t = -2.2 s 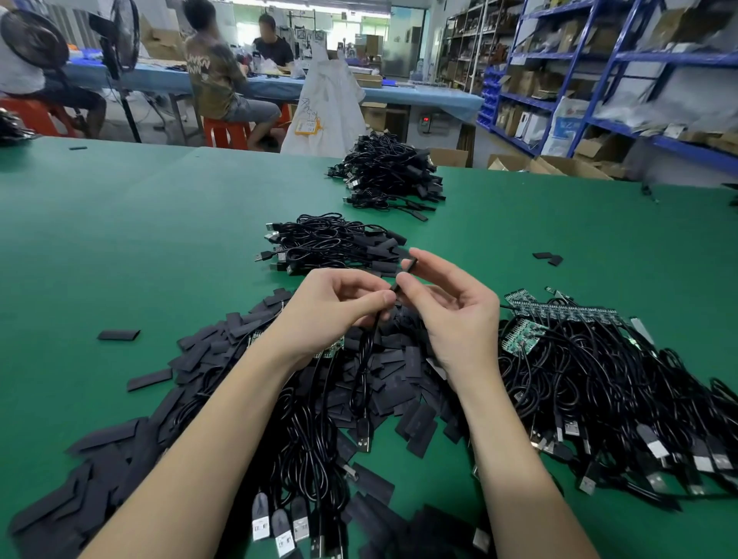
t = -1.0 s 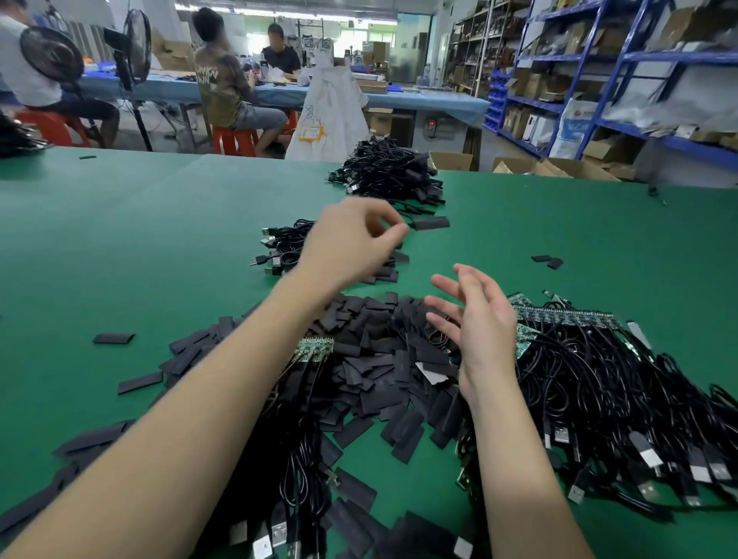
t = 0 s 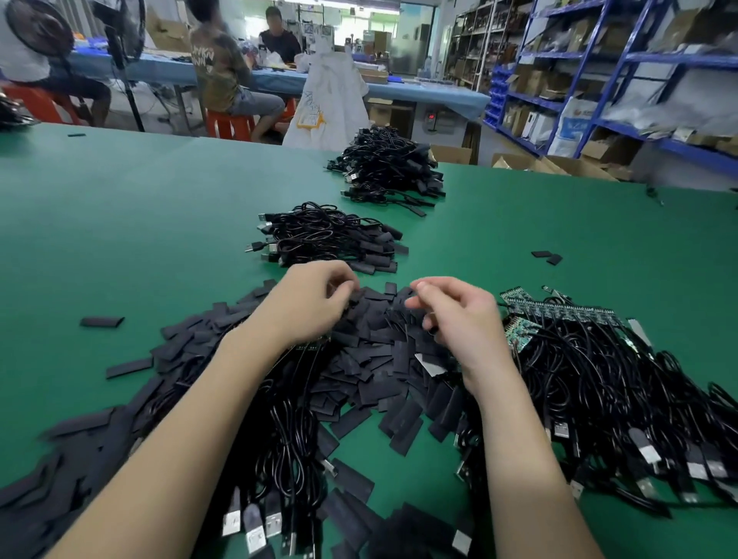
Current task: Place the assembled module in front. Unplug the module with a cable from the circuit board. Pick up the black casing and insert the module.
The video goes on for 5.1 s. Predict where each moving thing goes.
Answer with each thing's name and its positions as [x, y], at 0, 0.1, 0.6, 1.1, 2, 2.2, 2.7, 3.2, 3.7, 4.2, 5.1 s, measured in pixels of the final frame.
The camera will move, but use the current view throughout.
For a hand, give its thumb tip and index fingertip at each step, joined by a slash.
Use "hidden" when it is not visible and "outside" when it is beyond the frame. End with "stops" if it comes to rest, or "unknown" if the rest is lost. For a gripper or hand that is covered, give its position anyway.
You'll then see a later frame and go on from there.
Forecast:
green circuit board strip with cables: [309, 345] [309, 345] [309, 331] [311, 330] [313, 323] [311, 321] [321, 331] [321, 332] [321, 329] [307, 342] [307, 342]
USB cable with green module: hidden hidden [311, 384] [311, 386] [312, 378] [318, 378] [316, 383] [312, 387] [314, 384] [338, 365] [335, 360]
USB cable with green module: hidden hidden hidden hidden [293, 375] [303, 375] [306, 383] [302, 387] [304, 384] [321, 363] [321, 357]
left hand: [351, 281]/[359, 290] [340, 269]/[336, 291] [336, 269]/[300, 308] [334, 249]/[315, 304] [323, 240]/[321, 304] [333, 254]/[321, 310] [341, 261]/[302, 308] [334, 257]/[304, 310] [335, 255]/[301, 312] [360, 258]/[354, 292] [366, 277]/[367, 281]
right hand: [420, 284]/[411, 287] [382, 299]/[376, 308] [315, 323]/[321, 322] [313, 321]/[317, 318] [315, 317]/[316, 315] [323, 316]/[326, 316] [323, 318]/[327, 317] [322, 320]/[324, 319] [321, 319]/[322, 318] [360, 300]/[360, 297] [367, 289]/[362, 285]

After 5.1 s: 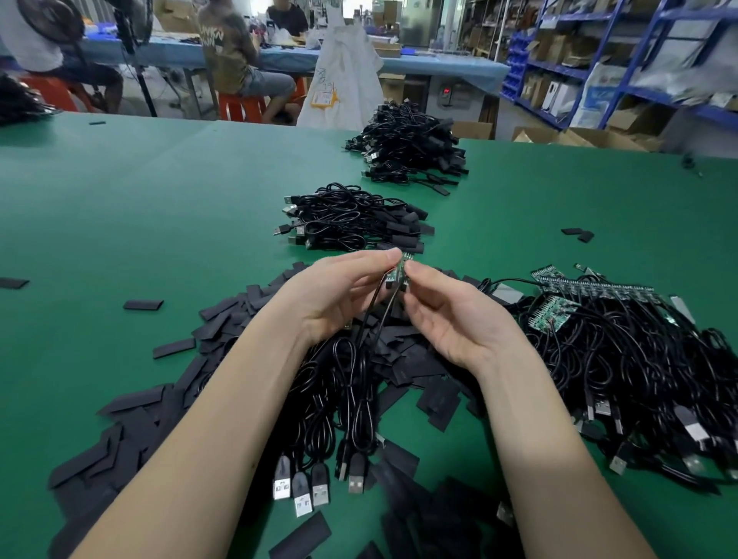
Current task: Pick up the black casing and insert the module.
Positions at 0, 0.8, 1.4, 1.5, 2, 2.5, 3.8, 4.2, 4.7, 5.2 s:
USB cable with green module: [374, 340] [375, 335] [361, 334] [362, 333] [372, 335] [385, 338] [386, 346] [386, 344] [390, 344] [394, 343]
flat black casing: hidden hidden hidden hidden [446, 264] [453, 258] [467, 256] [456, 261] [447, 263] [440, 262]
USB cable with green module: [359, 337] [367, 363] stops
left hand: [402, 257]/[404, 262] [401, 277]/[396, 265] [390, 277]/[381, 264] [390, 278]/[382, 264] [409, 280]/[405, 261] [427, 287]/[431, 265] [430, 293]/[434, 275] [431, 288]/[429, 269] [431, 289]/[430, 272] [429, 282]/[420, 279]
right hand: [405, 269]/[399, 266] [433, 265]/[428, 265] [413, 317]/[410, 308] [413, 316]/[411, 309] [445, 256]/[448, 246] [447, 254]/[459, 256] [473, 250]/[461, 246] [457, 253]/[451, 252] [446, 258]/[438, 258] [436, 254]/[443, 239]

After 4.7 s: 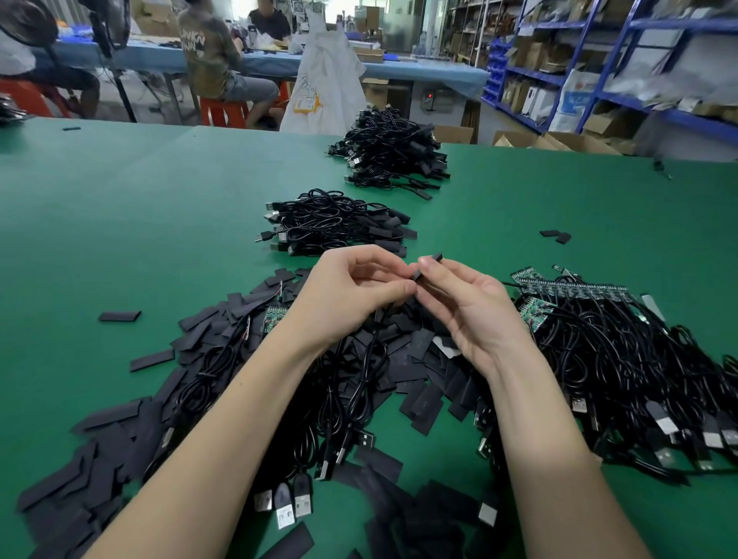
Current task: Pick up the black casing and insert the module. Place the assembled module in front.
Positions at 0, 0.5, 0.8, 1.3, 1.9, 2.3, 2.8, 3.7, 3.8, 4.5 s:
USB cable with green module: [372, 349] [376, 348] [378, 347] [377, 346] [375, 347] [375, 346] [374, 345] [392, 205] [373, 207] hidden
flat black casing: [427, 267] [420, 266] [420, 264] [421, 263] [420, 261] [417, 261] [418, 259] [449, 184] hidden hidden
left hand: [412, 293]/[410, 277] [409, 287]/[401, 284] [409, 282]/[402, 285] [408, 281]/[404, 287] [410, 282]/[406, 285] [407, 281]/[402, 285] [406, 281]/[402, 285] [410, 171]/[409, 181] [393, 159]/[394, 163] [363, 278]/[357, 283]
right hand: [426, 263]/[418, 263] [416, 259]/[423, 244] [414, 255]/[424, 238] [416, 254]/[425, 239] [415, 254]/[423, 237] [415, 251]/[426, 233] [413, 257]/[422, 238] [496, 236]/[474, 239] [485, 243]/[462, 245] [398, 280]/[393, 287]

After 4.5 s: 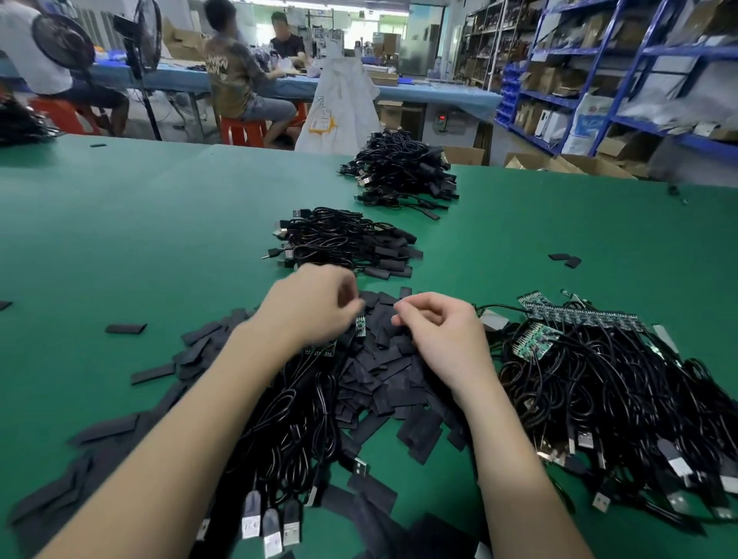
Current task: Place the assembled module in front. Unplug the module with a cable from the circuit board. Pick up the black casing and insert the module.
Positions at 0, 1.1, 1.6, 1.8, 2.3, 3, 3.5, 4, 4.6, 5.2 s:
flat black casing: hidden hidden hidden [410, 343] [406, 344] [442, 282] [441, 283] [430, 291] [424, 281] [420, 286]
left hand: [365, 298]/[358, 303] [369, 300]/[367, 295] [371, 304]/[370, 298] [374, 305]/[372, 299] [377, 311]/[376, 302] [406, 325]/[408, 309] [407, 325]/[411, 308] [400, 328]/[402, 314] [399, 312]/[394, 300] [398, 310]/[396, 299]
right hand: [400, 302]/[395, 309] [386, 352]/[392, 346] [403, 350]/[407, 346] [401, 358]/[405, 341] [391, 362]/[397, 340] [427, 289]/[432, 278] [429, 288]/[432, 275] [419, 298]/[417, 283] [424, 284]/[425, 261] [421, 287]/[423, 272]

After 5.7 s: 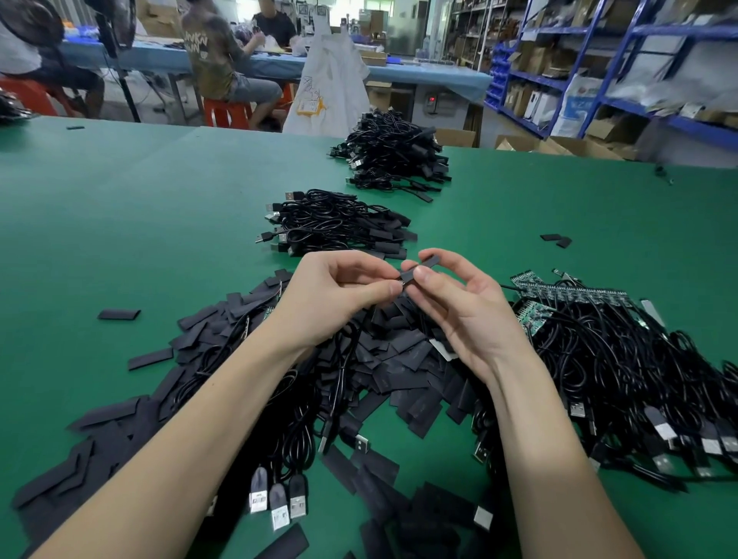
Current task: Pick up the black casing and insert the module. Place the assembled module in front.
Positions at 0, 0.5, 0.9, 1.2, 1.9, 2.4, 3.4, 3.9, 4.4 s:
green circuit board strip with cables: [271, 317] [271, 317] [271, 317] [271, 317] [271, 317] [271, 317] [321, 325] [324, 323] [302, 314]
USB cable with green module: [351, 355] [359, 353] [360, 353] [362, 352] [355, 352] [352, 214] hidden hidden hidden
left hand: [397, 291]/[394, 279] [397, 289]/[393, 278] [399, 284]/[394, 285] [398, 286]/[393, 288] [391, 295]/[397, 300] [382, 180]/[391, 183] [337, 282]/[320, 304] [346, 256]/[302, 300] [341, 304]/[334, 295]
right hand: [420, 274]/[419, 256] [416, 259]/[421, 237] [415, 259]/[417, 240] [409, 262]/[415, 243] [428, 244]/[438, 227] [498, 242]/[454, 244] [353, 299]/[345, 303] [326, 311]/[330, 309] [338, 304]/[338, 300]

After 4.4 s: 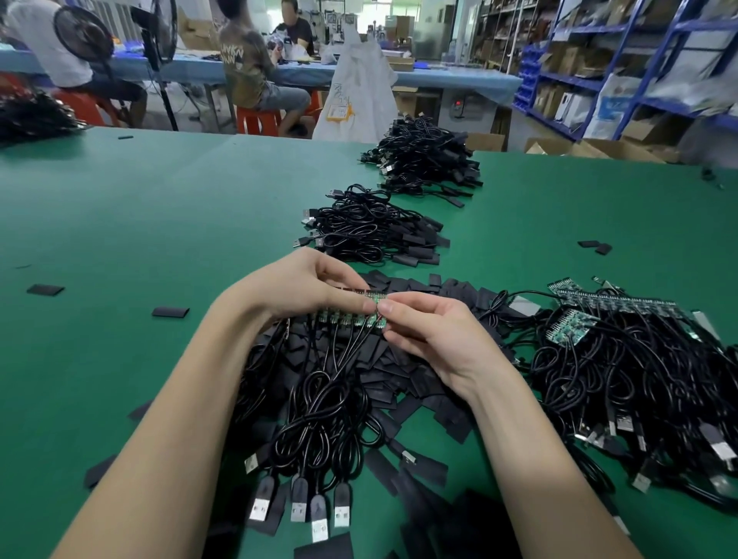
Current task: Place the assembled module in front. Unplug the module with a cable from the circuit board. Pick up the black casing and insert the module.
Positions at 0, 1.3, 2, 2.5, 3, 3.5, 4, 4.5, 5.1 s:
green circuit board strip with cables: [344, 316] [329, 323] hidden hidden hidden hidden hidden hidden hidden
USB cable with green module: [356, 355] [375, 350] [336, 365] [335, 363] [336, 366] [340, 368] stops
flat black casing: hidden hidden hidden hidden [418, 274] [424, 291] [454, 277] [452, 276] [445, 281]
left hand: [381, 307]/[372, 298] [368, 278]/[356, 274] [372, 295]/[363, 289] [375, 291]/[365, 285] [384, 293]/[374, 286] [403, 299]/[399, 295] [419, 300]/[424, 299] [422, 299]/[430, 299] [425, 298]/[428, 296]
right hand: [377, 307]/[377, 303] [407, 298]/[406, 296] [442, 283]/[436, 283] [426, 287]/[409, 282] [418, 275]/[412, 272] [435, 279]/[435, 265] [456, 281]/[450, 266] [454, 282]/[447, 266] [447, 286]/[441, 268]

